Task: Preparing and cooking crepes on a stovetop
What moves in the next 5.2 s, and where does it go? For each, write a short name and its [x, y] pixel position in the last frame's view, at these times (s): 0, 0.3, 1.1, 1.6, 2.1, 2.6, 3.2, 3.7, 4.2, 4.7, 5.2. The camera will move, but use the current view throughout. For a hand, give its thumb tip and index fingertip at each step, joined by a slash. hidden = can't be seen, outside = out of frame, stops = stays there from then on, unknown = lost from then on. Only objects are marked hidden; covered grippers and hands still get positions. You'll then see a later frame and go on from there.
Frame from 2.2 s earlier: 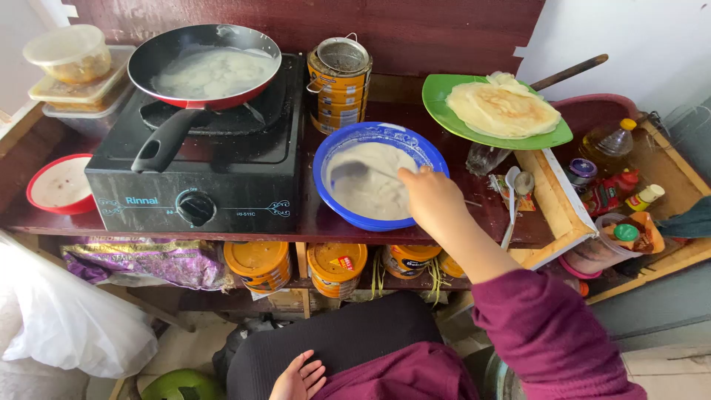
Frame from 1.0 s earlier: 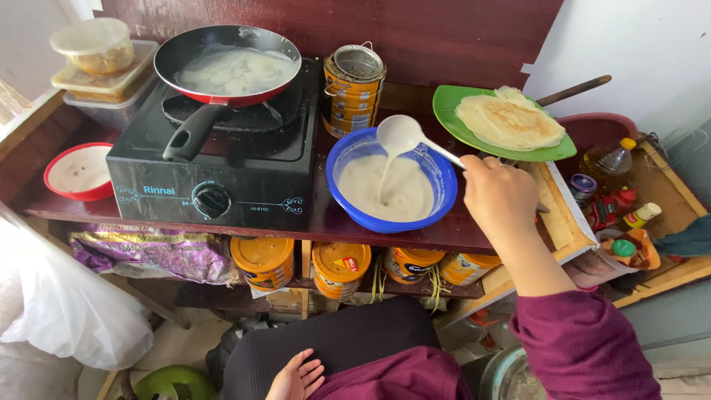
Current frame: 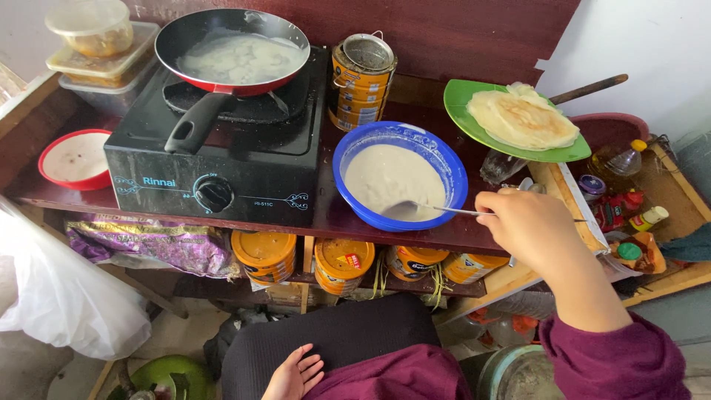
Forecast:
metal ladle: [447, 210] [431, 207] [460, 188] [424, 172] [454, 151] [422, 189] [442, 208] [416, 168] [463, 190] [423, 174] [446, 164]
right hand: [485, 216]/[491, 220] [465, 215]/[460, 214] [495, 180]/[494, 186] [440, 183]/[438, 179] [490, 168]/[492, 177] [432, 196]/[444, 204] [483, 212]/[465, 212] [449, 181]/[432, 174] [508, 191]/[498, 203] [444, 181]/[444, 178] [472, 170]/[473, 171]

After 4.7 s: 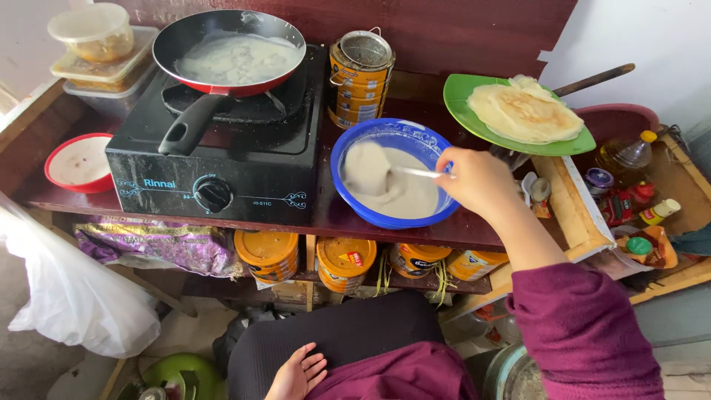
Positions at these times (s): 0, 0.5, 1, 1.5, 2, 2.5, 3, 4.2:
metal ladle: [418, 172] [442, 161] [426, 189] [431, 171] [434, 205] [415, 198] [438, 164] [414, 179]
right hand: [439, 179]/[439, 176] [468, 167]/[469, 167] [448, 197]/[454, 192] [454, 183]/[453, 178] [453, 212]/[470, 214] [438, 207]/[445, 207] [464, 171]/[459, 160] [422, 183]/[440, 190]

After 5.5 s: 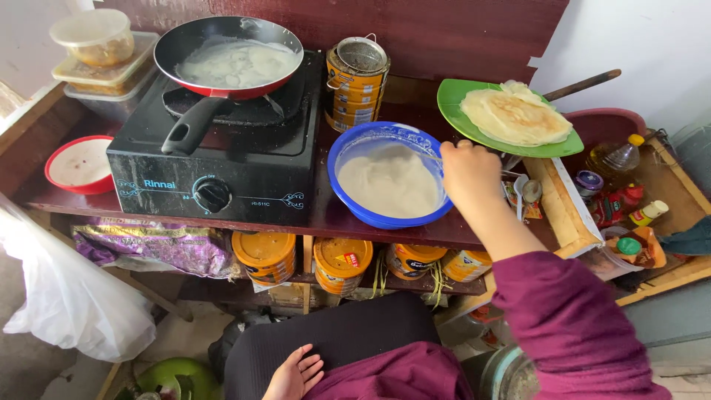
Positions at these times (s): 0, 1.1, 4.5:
metal ladle: [433, 159] [432, 169] [434, 183]
left hand: [299, 347]/[311, 346] [300, 347]/[311, 347] [11, 307]/outside
right hand: [460, 169]/[454, 160] [472, 193]/[457, 181] unknown

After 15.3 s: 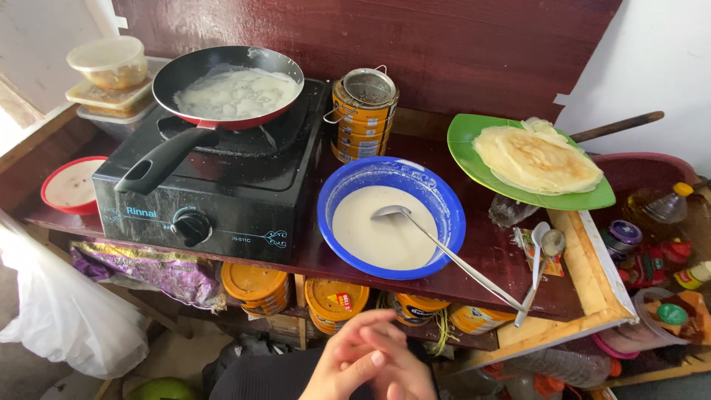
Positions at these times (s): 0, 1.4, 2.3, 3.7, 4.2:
metal ladle: [444, 249] [408, 234] [426, 222] [405, 216] [431, 253]
left hand: [378, 356]/[390, 318] [307, 396]/[320, 393] [307, 397]/[320, 395] unknown
right hand: outside/[374, 338] [424, 244]/[437, 258] [454, 240]/[454, 239] [438, 232]/[435, 220] [477, 264]/[470, 241]

